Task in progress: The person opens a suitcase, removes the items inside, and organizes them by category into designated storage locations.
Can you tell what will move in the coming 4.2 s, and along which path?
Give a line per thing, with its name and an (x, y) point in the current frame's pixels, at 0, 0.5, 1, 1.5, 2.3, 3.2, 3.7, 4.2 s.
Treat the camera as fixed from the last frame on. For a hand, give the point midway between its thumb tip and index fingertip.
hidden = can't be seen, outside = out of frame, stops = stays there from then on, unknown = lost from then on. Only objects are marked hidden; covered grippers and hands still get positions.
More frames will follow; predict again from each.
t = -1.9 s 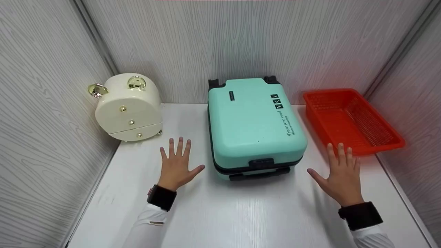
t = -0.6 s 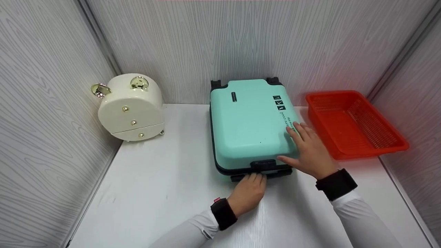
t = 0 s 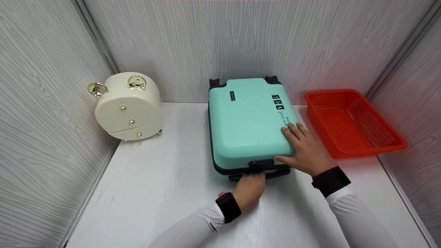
left hand: (257, 176) (247, 179) (245, 176) (245, 174) (244, 173) (244, 174) (246, 173) (231, 145)
right hand: (276, 139) (270, 145) (302, 142) (296, 157) (297, 165) (268, 177) (260, 175) (259, 173)

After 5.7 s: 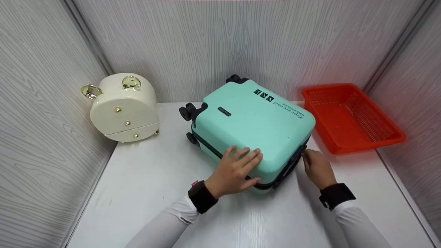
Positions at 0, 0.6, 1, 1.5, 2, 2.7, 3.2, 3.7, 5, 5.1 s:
mint green suitcase: (252, 134) (253, 134) (253, 135) (256, 134) (259, 133) (260, 135) (263, 132) (265, 133) (271, 136) (272, 136)
left hand: (256, 161) (222, 128) (223, 127) (230, 130) (241, 137) (208, 136) (215, 148) (229, 156) (212, 102) (212, 103)
right hand: (300, 153) (300, 155) (292, 171) (275, 188) (269, 181) (273, 179) (292, 168) (271, 175) (251, 184) (251, 184)

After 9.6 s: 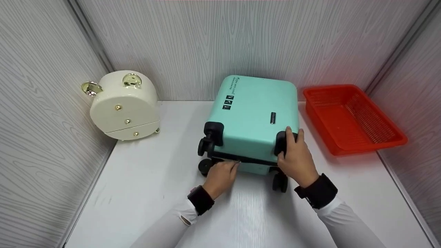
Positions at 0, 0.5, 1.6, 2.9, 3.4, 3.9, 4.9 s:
mint green suitcase: (254, 125) (255, 125) (257, 124) (250, 120) (244, 117) (245, 117) (235, 117)
left hand: (236, 161) (216, 162) (204, 140) (240, 135) (223, 123) (202, 116) (183, 114)
right hand: (283, 136) (286, 133) (287, 131) (289, 117) (265, 110) (253, 146) (257, 158)

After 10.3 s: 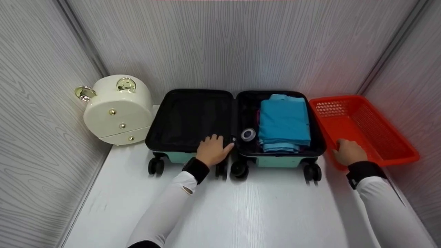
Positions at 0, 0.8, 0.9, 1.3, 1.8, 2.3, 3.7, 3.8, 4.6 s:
red plastic basket: (361, 132) (362, 126) (364, 124) (353, 104) (290, 119) (261, 143) (262, 200) (262, 202) (259, 203)
left hand: (224, 138) (224, 138) (224, 138) (223, 135) (215, 115) (210, 127) (205, 174) (206, 178) (207, 183)
right hand: (333, 147) (340, 143) (341, 142) (340, 133) (305, 153) (285, 175) (305, 177) (305, 181) (299, 182)

